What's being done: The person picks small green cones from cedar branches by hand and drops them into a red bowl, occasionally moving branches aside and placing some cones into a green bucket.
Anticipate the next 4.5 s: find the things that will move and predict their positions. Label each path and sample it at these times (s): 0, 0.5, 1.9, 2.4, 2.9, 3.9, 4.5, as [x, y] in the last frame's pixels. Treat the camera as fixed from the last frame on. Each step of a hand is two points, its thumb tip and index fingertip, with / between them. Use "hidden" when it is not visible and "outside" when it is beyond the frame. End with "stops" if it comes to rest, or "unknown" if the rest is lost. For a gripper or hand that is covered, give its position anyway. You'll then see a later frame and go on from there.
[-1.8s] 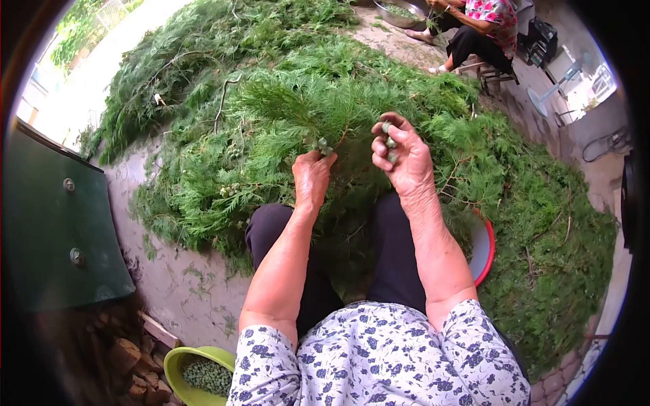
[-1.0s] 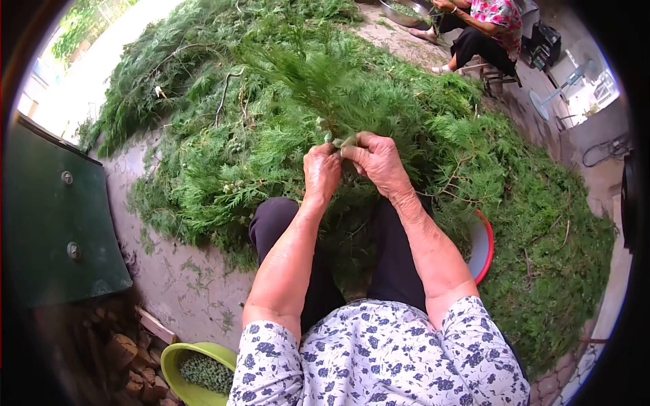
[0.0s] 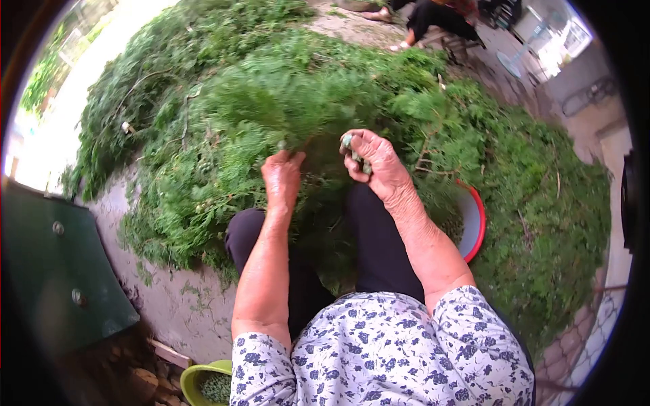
small cedar branch: [266, 110] [299, 112] [262, 89] [286, 74] [282, 74] [269, 85] [262, 87]
left hand: [300, 153]/[297, 154] [303, 155]/[302, 155] [291, 131]/[286, 138] [193, 287]/[196, 284] [230, 330]/[234, 335] [263, 94]/[265, 105] [256, 95]/[259, 108]
right hand: [357, 138]/[350, 139] [474, 199]/[481, 194] [277, 114]/[277, 113] [293, 99]/[291, 100] [293, 101]/[290, 103] [281, 110]/[276, 112] [276, 115]/[273, 116]

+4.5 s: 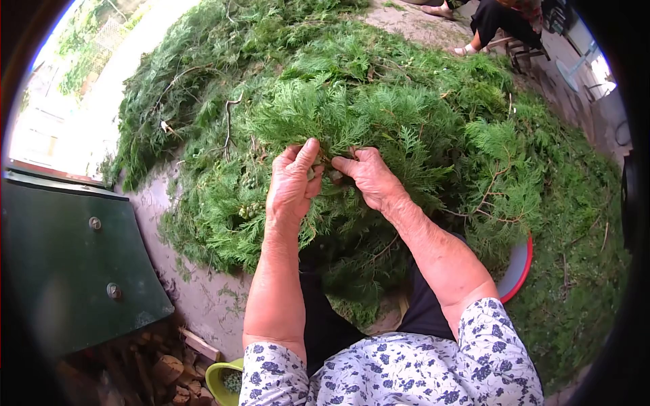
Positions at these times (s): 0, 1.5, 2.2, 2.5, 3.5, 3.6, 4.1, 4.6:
small cedar branch: [313, 122] [312, 126] [329, 107] [307, 128] [296, 135] [295, 130] [308, 135] [315, 141]
handful of green cones: [314, 171] [296, 177] [292, 182] [282, 183] [246, 187] [216, 190] hidden hidden
left hand: [305, 136]/[310, 152] [291, 152]/[299, 160] [287, 155]/[295, 157] [290, 148]/[292, 154] [230, 158]/[233, 161] [204, 166]/[207, 168] [317, 167]/[308, 152] [288, 157]/[292, 157]
right hand: [331, 160]/[327, 159] [335, 150]/[334, 151] [353, 144]/[348, 147] [352, 154]/[343, 153] [334, 161]/[331, 147] [333, 160]/[330, 147] [322, 172]/[322, 154] [330, 167]/[326, 153]

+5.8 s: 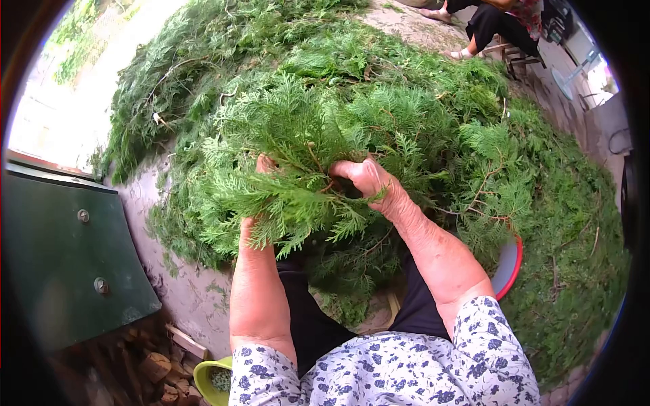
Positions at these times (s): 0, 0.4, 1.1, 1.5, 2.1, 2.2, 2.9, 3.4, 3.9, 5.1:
small cedar branch: [289, 162] [290, 164] [287, 161] [288, 156] [283, 164] [284, 164] [291, 163] [291, 165] [291, 167] [435, 157]
handful of green cones: hidden hidden hidden hidden hidden hidden [243, 151] hidden hidden [288, 168]
left hand: [280, 182]/[273, 164] [269, 206]/[263, 190] [290, 172]/[289, 154] [268, 168]/[270, 153] [261, 159]/[273, 147] [268, 159]/[280, 146] [226, 149]/[237, 143] [243, 161]/[247, 148] [265, 165]/[279, 153] [277, 142]/[287, 141]
right hand: [339, 183]/[322, 170] [330, 178]/[317, 165] [324, 167]/[321, 152] [328, 163]/[325, 153] [328, 168]/[324, 153] [327, 173]/[322, 158] [337, 182]/[321, 162] [327, 175]/[320, 161] [332, 177]/[322, 166] [406, 137]/[393, 130]

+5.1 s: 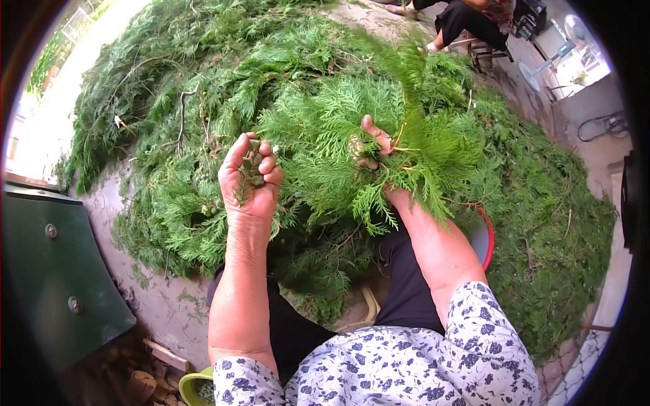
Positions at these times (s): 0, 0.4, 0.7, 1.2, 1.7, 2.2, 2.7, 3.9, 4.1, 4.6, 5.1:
small cedar branch: [406, 147] [426, 170] [432, 192] [415, 219] [369, 260] [270, 205] [309, 243] hidden hidden hidden hidden
large cedar branch with cones: hidden hidden hidden hidden hidden hidden hidden [412, 189] [412, 189] [317, 203] [289, 189]
handful of green cones: [253, 164] [244, 171] [227, 175] [234, 167] [240, 160] [230, 191] [219, 228] [482, 251] [478, 259] hidden hidden
left hand: [240, 137]/[251, 135] [230, 139]/[244, 139] [220, 136]/[227, 152] [289, 161]/[276, 168] [236, 137]/[244, 132] [167, 177]/[176, 173] [194, 207]/[207, 204] [440, 287]/[440, 277] [344, 269]/[346, 262] [263, 260]/[258, 253] [261, 223]/[258, 212]
right hand: [375, 127]/[361, 121] [426, 160]/[402, 150] [412, 177]/[394, 183] [378, 210]/[370, 182] [338, 222]/[331, 213] [363, 149]/[358, 151] [366, 191]/[350, 193] [499, 253]/[490, 243] [493, 264]/[487, 253] [501, 230]/[495, 223] [431, 222]/[426, 217]

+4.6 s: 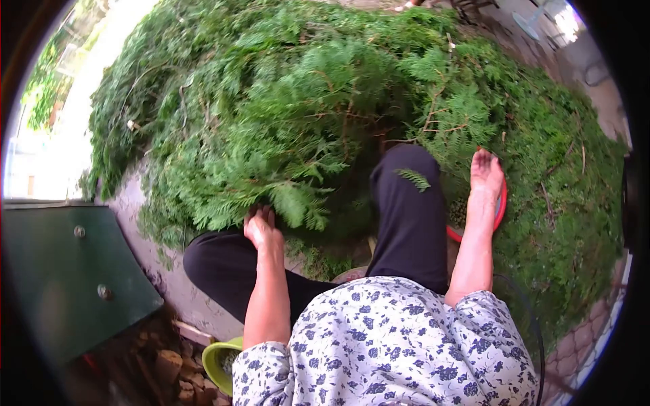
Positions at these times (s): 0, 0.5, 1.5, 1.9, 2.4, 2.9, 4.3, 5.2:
large cedar branch with cones: [295, 147] [281, 149] [282, 165] [248, 130] [197, 47] [220, 47] [266, 0] outside
left hand: [257, 208]/[253, 204] [262, 183]/[259, 176] [242, 176]/[243, 163] [171, 131]/[177, 118] [70, 52]/[76, 46] [120, 16]/[125, 11] [276, 40]/[265, 18] [291, 106]/[288, 72]
right hand: [497, 158]/[490, 152] [393, 139]/[388, 135] [345, 193]/[352, 159] [328, 178]/[319, 168] [335, 167]/[331, 157] [382, 145]/[378, 135] [365, 80]/[374, 61] [280, 100]/[266, 70]

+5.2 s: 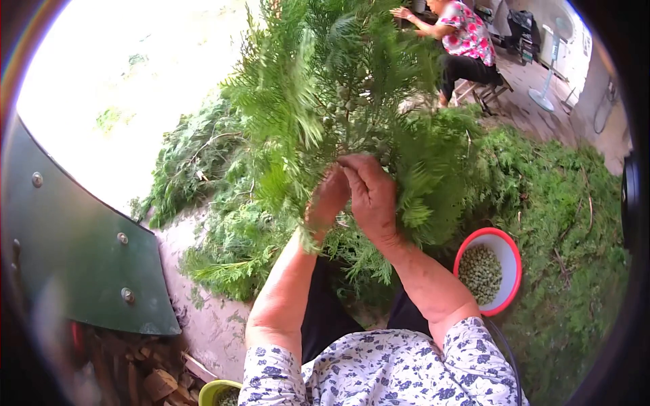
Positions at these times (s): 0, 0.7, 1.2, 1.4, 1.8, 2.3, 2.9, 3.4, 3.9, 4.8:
large cedar branch with cones: [335, 112] [388, 143] [398, 149] [404, 150] [398, 151] [409, 149] [415, 148] [422, 154] [415, 158] [415, 169]
few green cones: hidden hidden hidden hidden [312, 196] hidden hidden [320, 213] hidden hidden
left hand: [345, 186]/[345, 163] [367, 222]/[376, 207] [318, 182]/[307, 177] [310, 180]/[314, 184] [301, 189]/[309, 197] [324, 208]/[328, 198] [331, 185]/[338, 190] [315, 198]/[317, 193] [379, 201]/[384, 206] [371, 211]/[373, 210]
right hand: [346, 173]/[342, 159] [384, 184]/[373, 172] [428, 171]/[407, 156] [432, 172]/[406, 158] [424, 169]/[400, 155] [394, 182]/[392, 163] [419, 174]/[401, 162] [417, 177]/[402, 158] [411, 182]/[400, 160] [407, 186]/[399, 165]

